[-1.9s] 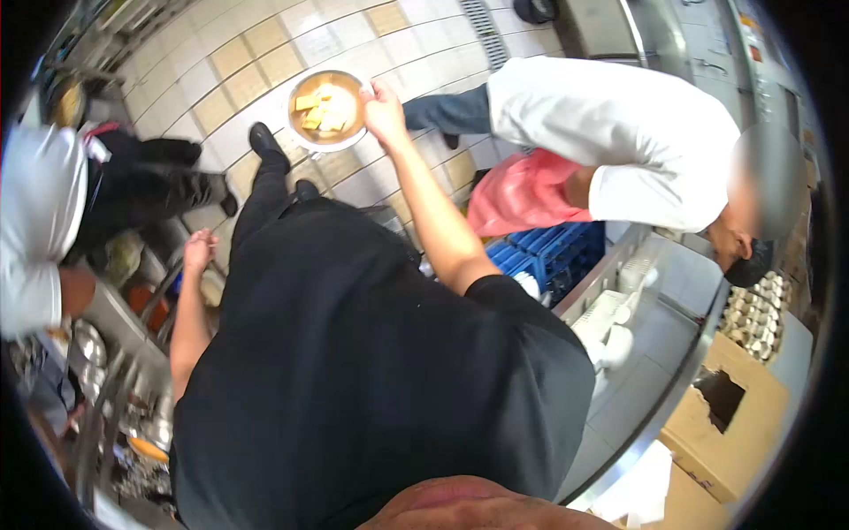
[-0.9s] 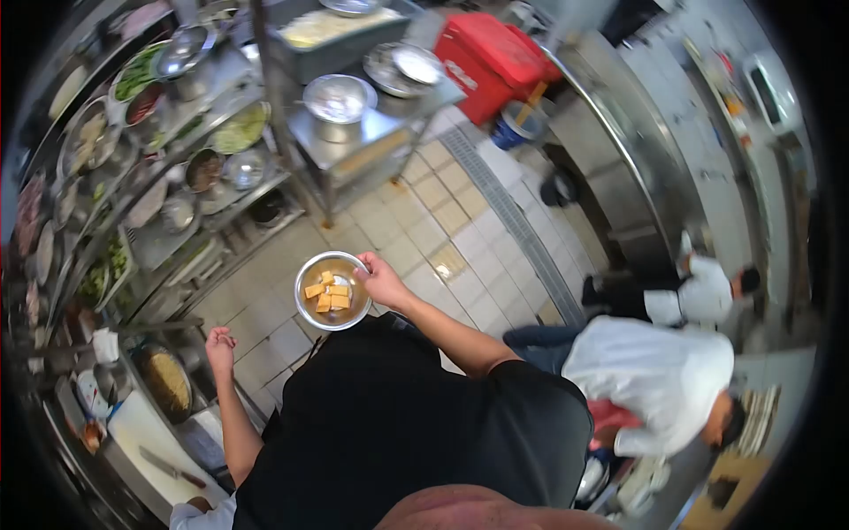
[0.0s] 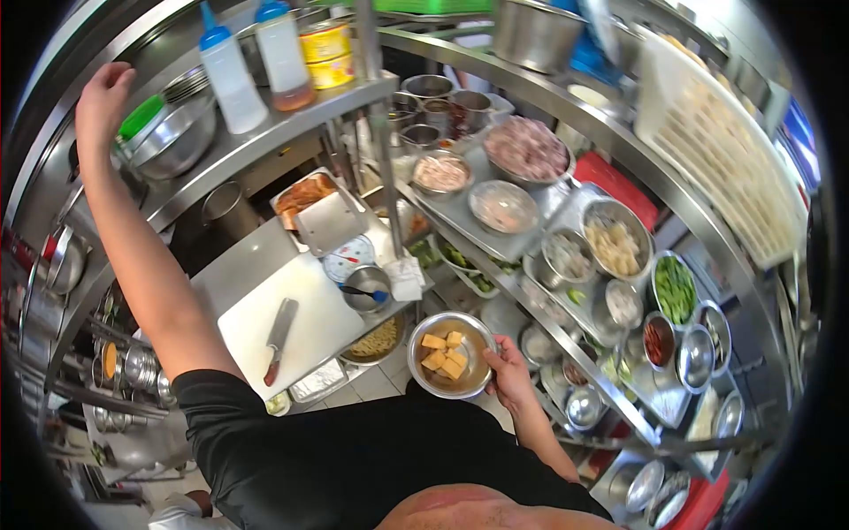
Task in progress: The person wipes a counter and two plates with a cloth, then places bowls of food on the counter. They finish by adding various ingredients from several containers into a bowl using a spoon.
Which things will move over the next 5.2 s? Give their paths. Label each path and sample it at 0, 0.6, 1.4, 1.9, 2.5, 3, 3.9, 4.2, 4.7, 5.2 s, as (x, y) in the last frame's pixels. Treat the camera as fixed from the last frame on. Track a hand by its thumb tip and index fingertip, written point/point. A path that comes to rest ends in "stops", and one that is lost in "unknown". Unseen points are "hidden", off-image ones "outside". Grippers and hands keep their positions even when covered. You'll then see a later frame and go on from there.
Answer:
small steel bowl of tofu cubes: (451, 355) (374, 311) (252, 326) (244, 331) (259, 317) (264, 350) (183, 478) (154, 489) (123, 514) (102, 486)
handful of dark mushrooms: hidden hidden (56, 196) (142, 322) (192, 296) (192, 358) (127, 498) (105, 495) hidden hidden
left hand: (121, 73)/(119, 69) (93, 178)/(99, 170) (49, 173)/(52, 164) (203, 323)/(213, 317) (144, 261)/(147, 253) (42, 257)/(46, 261) (179, 500)/(182, 501) (156, 505)/(156, 509) (129, 527)/(129, 528) (102, 495)/(103, 496)
right hand: (487, 349)/(487, 342) (396, 283)/(393, 279) (257, 298)/(256, 292) (245, 306)/(248, 299) (264, 289)/(263, 283) (257, 322)/(253, 320) (165, 464)/(167, 463) (138, 475)/(142, 476) (102, 483)/(106, 482) (95, 462)/(98, 458)

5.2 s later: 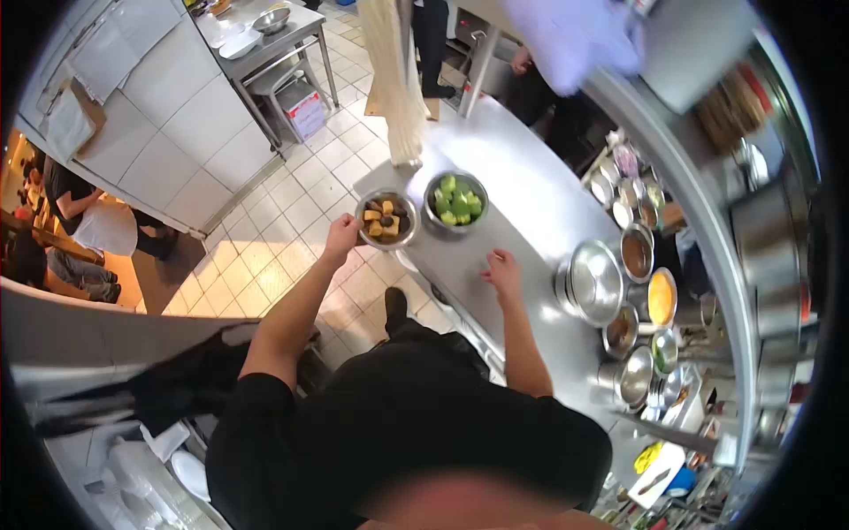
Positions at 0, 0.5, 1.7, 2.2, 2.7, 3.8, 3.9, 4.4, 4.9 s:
small steel bowl of tofu cubes: (386, 220) (405, 186) stops
handful of dark mushrooms: (391, 217) (346, 122) hidden hidden hidden hidden hidden hidden hidden
perforated steel colander bowl: (272, 21) (272, 21) (271, 15) (338, 60) (327, 173) (374, 374) (373, 383) (398, 467) outside
left hand: (361, 221)/(360, 226) (355, 172)/(356, 174) (216, 128)/(218, 131) (224, 124)/(223, 128) (234, 114)/(232, 117) (355, 271)/(356, 278) (384, 305)/(384, 312) (522, 479)/(516, 478) (528, 448)/(527, 445)
right hand: (491, 254)/(493, 252) (379, 111)/(379, 105) (280, 25)/(285, 31) (343, 62)/(341, 67) (308, 159)/(308, 160) (355, 364)/(358, 354) (363, 385)/(372, 375) (395, 483)/(413, 483) outside

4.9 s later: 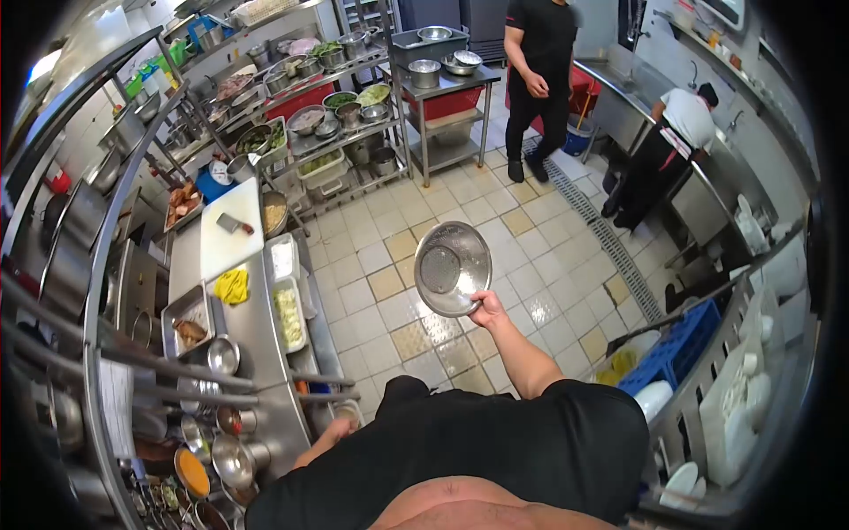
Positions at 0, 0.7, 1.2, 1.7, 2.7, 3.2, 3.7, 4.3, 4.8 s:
perforated steel colander bowl: (452, 269) (448, 129) (440, 23) (425, 28) hidden hidden hidden hidden hidden
yellow cloth: (232, 285) (232, 285) (232, 285) (232, 285) (232, 285) (232, 285) (225, 288) (265, 339) (272, 362)
left hand: (356, 418)/(357, 425) (324, 209)/(326, 210) (360, 224)/(359, 229) (378, 167)/(377, 173) (433, 298)/(432, 302) (470, 316)/(470, 324) (401, 350)/(399, 351) (412, 345)/(408, 344) (422, 365)/(418, 366)
right hand: (472, 297)/(462, 286) (442, 119)/(443, 120) (439, 19)/(438, 28) (483, 153)/(480, 159) (358, 202)/(360, 206) (321, 274)/(324, 278) (230, 301)/(227, 301) (247, 326)/(240, 339) (274, 360)/(267, 372)

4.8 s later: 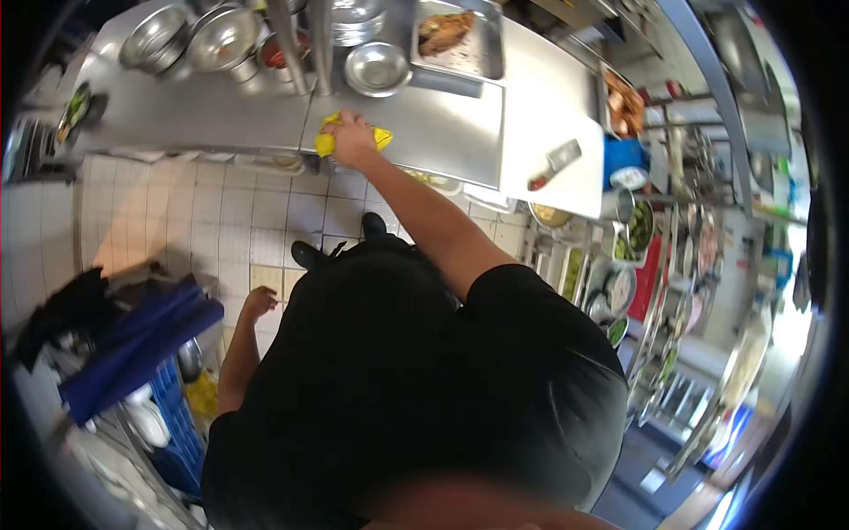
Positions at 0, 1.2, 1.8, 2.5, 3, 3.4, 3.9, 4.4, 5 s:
yellow cloth: (352, 136) (484, 112) (398, 138) (326, 128) (232, 111) (182, 101) (161, 97) (153, 98) (155, 102)
left hand: (272, 300)/(275, 293) (258, 289)/(261, 287) (312, 301)/(316, 295) (275, 316)/(280, 310) (241, 322)/(246, 322) (212, 317)/(214, 311) (150, 259)/(150, 249) (108, 232)/(110, 228) (127, 208)/(130, 205)
right hand: (340, 152)/(328, 134) (489, 120)/(497, 94) (400, 149)/(394, 124) (288, 143)/(297, 121) (191, 116)/(200, 92) (140, 112)/(142, 95) (120, 115)/(120, 101) (110, 123)/(111, 109) (234, 59)/(240, 58)

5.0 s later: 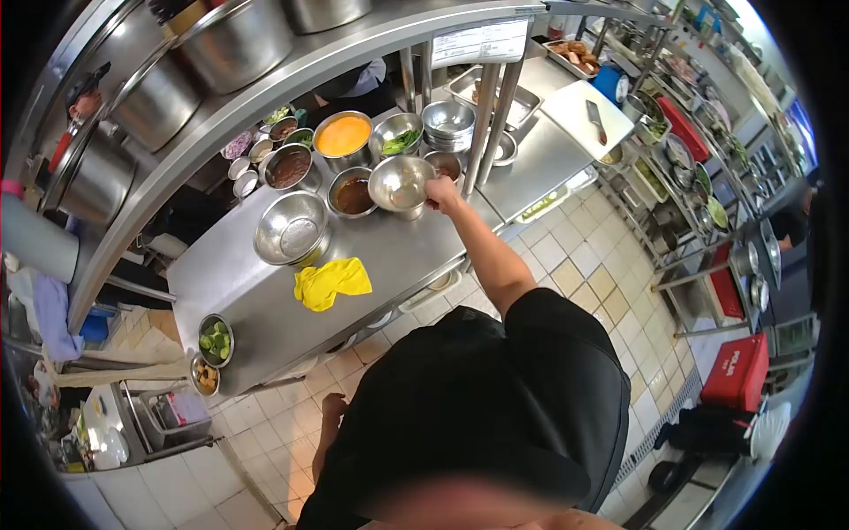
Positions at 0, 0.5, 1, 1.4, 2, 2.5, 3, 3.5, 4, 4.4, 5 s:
steel mixing bowl: (402, 183) (454, 232) (456, 227) (450, 223) (444, 221) (452, 216) (446, 218) stops
left hand: (347, 404)/(346, 400) (384, 193)/(386, 196) (425, 50)/(417, 49) (373, 143)/(371, 143) (392, 140)/(389, 135) (392, 132)/(389, 126) (408, 114)/(399, 111) (398, 183)/(396, 182) (392, 192)/(389, 197) stops
right hand: (424, 188)/(424, 187) (474, 222)/(478, 216) (478, 225)/(483, 220) (473, 221)/(478, 217) (468, 222)/(474, 218) (471, 213)/(477, 207) (468, 213)/(472, 209) stops

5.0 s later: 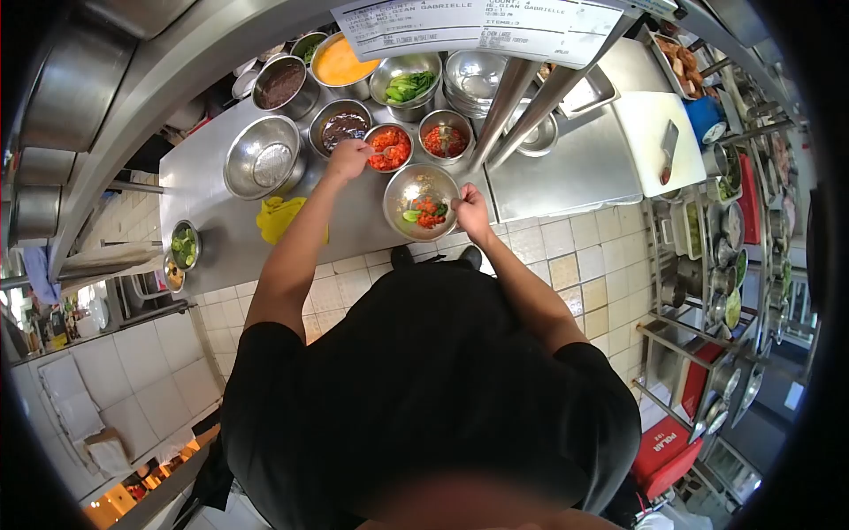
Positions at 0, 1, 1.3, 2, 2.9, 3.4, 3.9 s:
steel mixing bowl: (422, 201) (440, 198) (441, 198) (439, 198) (441, 197) (443, 199) (422, 200)
steel bowl of leafy greens: (406, 81) (406, 81) (406, 81) (406, 81) (403, 88) (438, 119) (438, 130)
few green vegetable leaves: (424, 213) (442, 211) (443, 211) (440, 210) (442, 208) (445, 210) (423, 209)
left hand: (373, 150)/(370, 153) (429, 132)/(429, 128) (422, 138)/(420, 138) (410, 136)/(410, 136) (379, 104)/(380, 108) (393, 133)/(392, 137) (363, 147)/(363, 147)
right hand: (453, 201)/(461, 199) (469, 202)/(477, 200) (471, 199)/(478, 197) (470, 199)/(478, 198) (472, 201)/(479, 198) (471, 202)/(477, 198) (454, 205)/(462, 202)

